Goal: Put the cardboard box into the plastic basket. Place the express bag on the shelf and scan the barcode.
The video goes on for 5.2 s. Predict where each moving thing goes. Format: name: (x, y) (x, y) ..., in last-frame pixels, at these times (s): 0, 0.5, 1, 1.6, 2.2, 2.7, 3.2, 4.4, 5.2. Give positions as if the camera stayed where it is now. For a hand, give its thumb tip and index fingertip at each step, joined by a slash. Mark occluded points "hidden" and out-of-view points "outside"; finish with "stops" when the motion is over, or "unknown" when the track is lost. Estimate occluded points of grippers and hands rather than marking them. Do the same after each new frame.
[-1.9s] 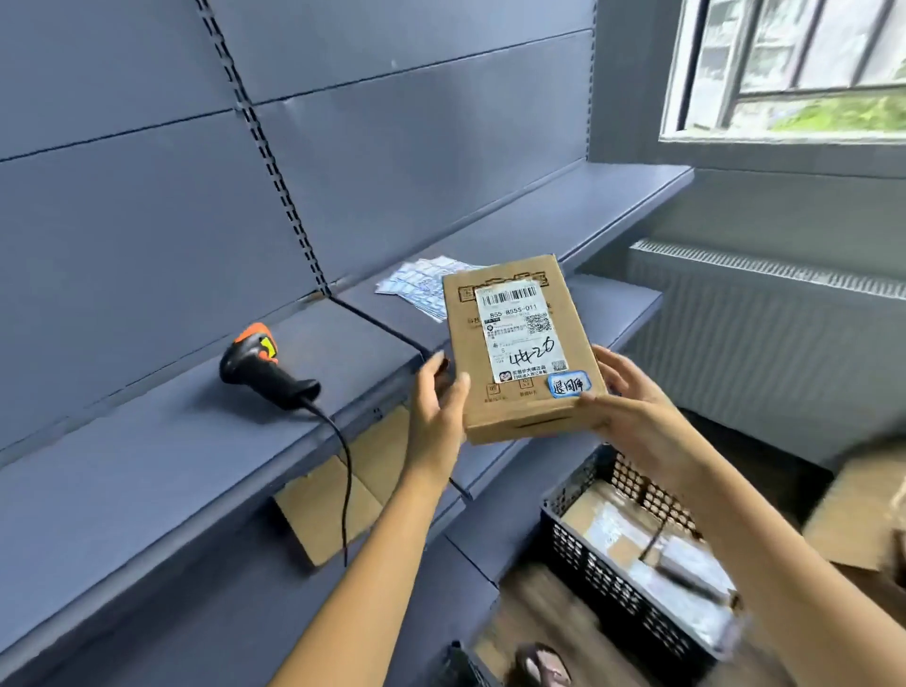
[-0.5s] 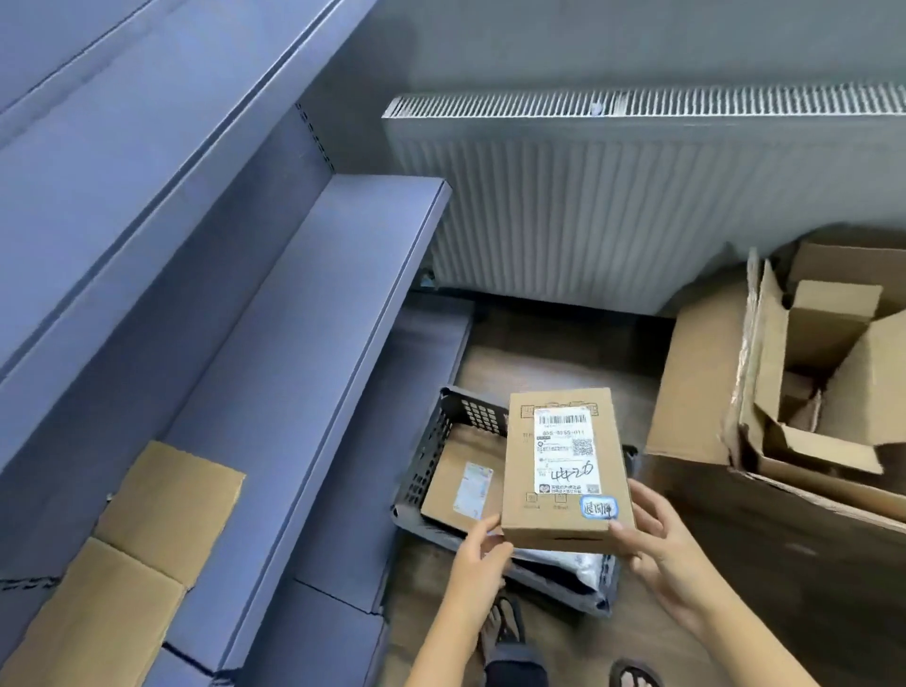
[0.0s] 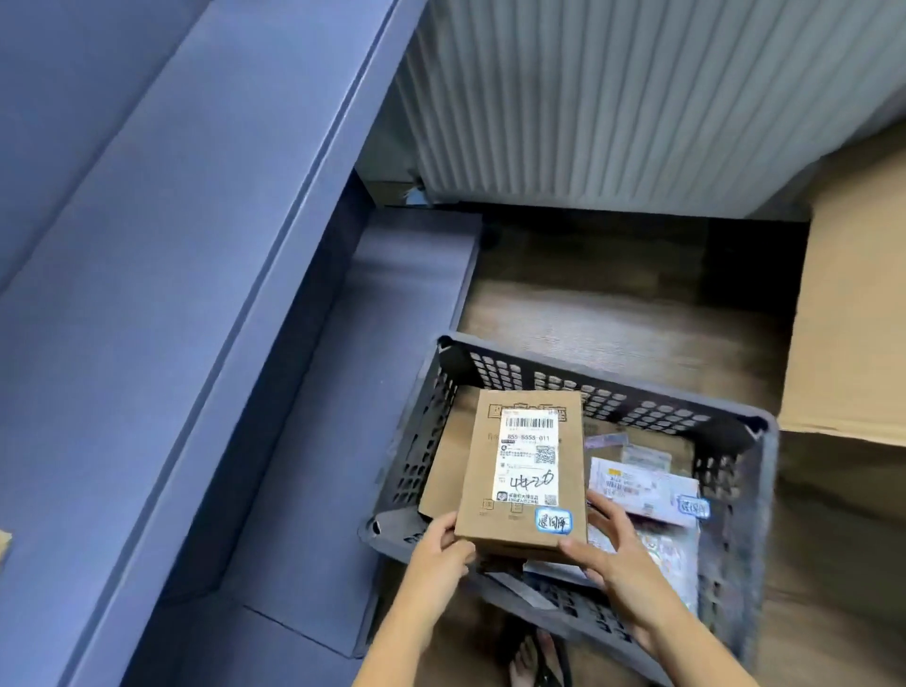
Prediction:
small brown cardboard box: (524, 470) (482, 449) (471, 449) (468, 494) stops
left hand: (468, 548)/(474, 516) (456, 492)/(445, 471) (455, 506)/(451, 473) outside/(187, 638) unknown
right hand: (550, 547)/(574, 490) (500, 515)/(512, 474) (514, 518)/(518, 482) outside/(166, 619) unknown

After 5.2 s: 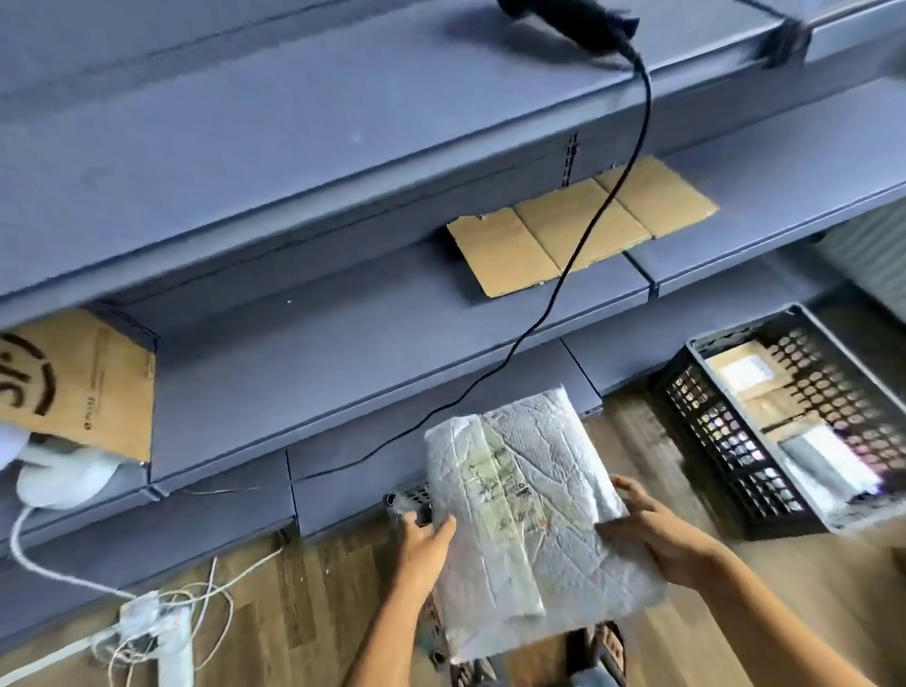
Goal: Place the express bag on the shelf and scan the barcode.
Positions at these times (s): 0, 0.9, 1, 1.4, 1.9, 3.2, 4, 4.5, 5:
white padded express bag with yellowed label: (535, 521) (465, 287) (464, 266) (437, 162) outside outside outside outside outside
black and orange barcode scanner: (573, 17) (573, 17) (573, 17) (573, 17) (573, 17) (573, 17) outside outside outside
left hand: (453, 517)/(428, 509) (396, 381)/(375, 344) (392, 357)/(371, 315) (340, 216)/(326, 157) outside outside outside outside outside
right hand: (594, 536)/(587, 487) (637, 305)/(579, 234) (633, 280)/(579, 209) (591, 165)/(559, 97) outside outside (543, 33)/(561, 1) outside outside

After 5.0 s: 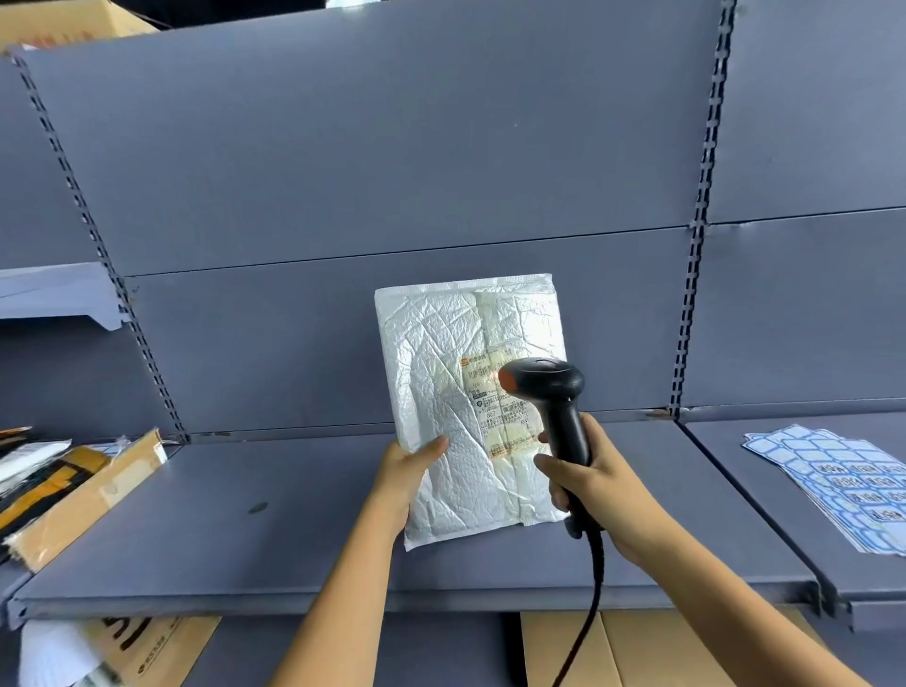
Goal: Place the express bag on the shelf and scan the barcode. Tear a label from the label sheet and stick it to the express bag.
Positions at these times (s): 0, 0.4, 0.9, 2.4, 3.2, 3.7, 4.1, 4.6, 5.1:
white padded express bag with yellowed label: (474, 411) (476, 412) (481, 410) (528, 512) (537, 510) stops
black and orange barcode scanner: (558, 425) (563, 426) (602, 429) (639, 462) (662, 460) stops
blue-bordered label sheet: (858, 486) (858, 486) (858, 486) (858, 486) (900, 499) outside outside (880, 525) (880, 526)
left hand: (455, 430)/(438, 425) (455, 435)/(442, 421) (447, 434)/(428, 424) (480, 503)/(446, 497) (811, 487)/(806, 481) (817, 499)/(814, 497) (879, 469)/(875, 455) (862, 467)/(856, 455) (868, 458)/(861, 460)
right hand: (534, 457)/(544, 437) (539, 455)/(554, 447) (581, 442)/(583, 423) (634, 478)/(637, 451) outside outside outside (882, 464)/outside (872, 460)/outside

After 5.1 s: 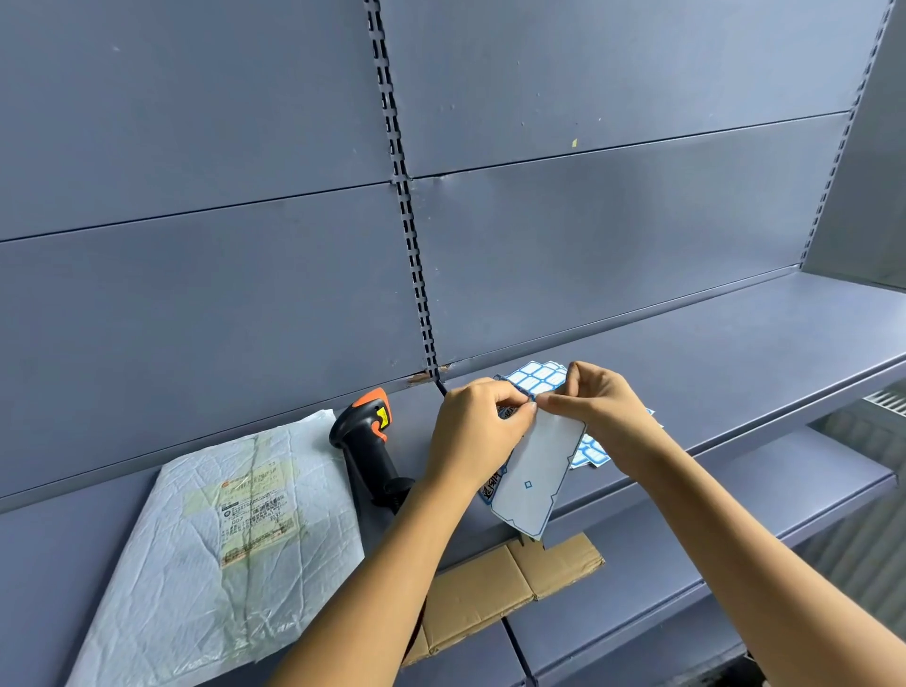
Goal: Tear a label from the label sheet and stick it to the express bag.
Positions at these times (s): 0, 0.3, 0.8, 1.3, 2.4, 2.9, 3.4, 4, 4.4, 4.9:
blue-bordered label sheet: (531, 465) (526, 461) (525, 457) (528, 447) (542, 448) stops
small blue-bordered label sticker: hidden hidden hidden (508, 406) (502, 392) (501, 389) (473, 398) (294, 534) (308, 549) (307, 550)
left hand: (529, 399)/(527, 401) (520, 401)/(522, 407) (515, 394)/(518, 403) (504, 401)/(515, 403) (490, 396)/(500, 398) (488, 396)/(487, 410) (455, 414)/(450, 419) (203, 531)/(214, 534) (213, 539)/(221, 544) (194, 545)/(201, 539)
right hand: (534, 399)/(577, 400) (529, 399)/(568, 400) (530, 395)/(576, 397) (544, 398)/(591, 401) (585, 429)/(585, 426) (506, 376)/(513, 406) (485, 394)/(490, 409) (308, 518)/(319, 522) (322, 526)/(333, 527) (326, 515)/(345, 516)

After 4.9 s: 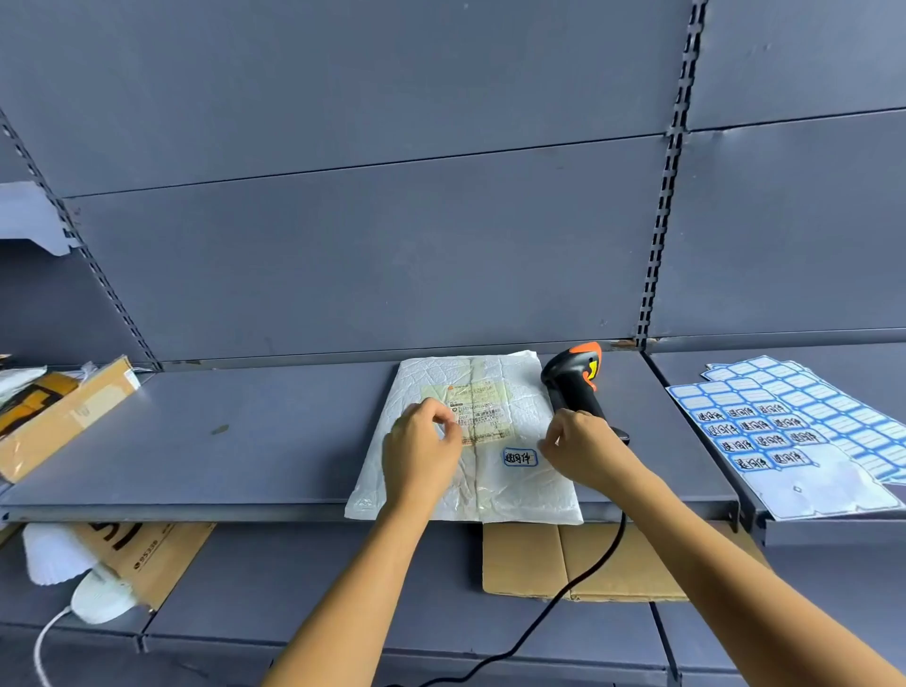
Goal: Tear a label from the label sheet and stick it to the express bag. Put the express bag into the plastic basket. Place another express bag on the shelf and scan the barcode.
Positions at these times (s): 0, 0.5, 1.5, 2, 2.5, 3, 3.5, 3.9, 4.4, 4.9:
white padded express bag with yellowed label: (469, 441) (457, 455) outside hidden outside outside outside outside outside outside
small blue-bordered label sticker: (520, 458) (497, 473) outside hidden outside outside outside outside outside outside
left hand: (446, 421)/(450, 418) (391, 458)/(371, 462) (627, 609)/(644, 616) outside outside outside outside outside outside outside
right hand: (542, 435)/(554, 442) (546, 432)/(536, 443) outside unknown

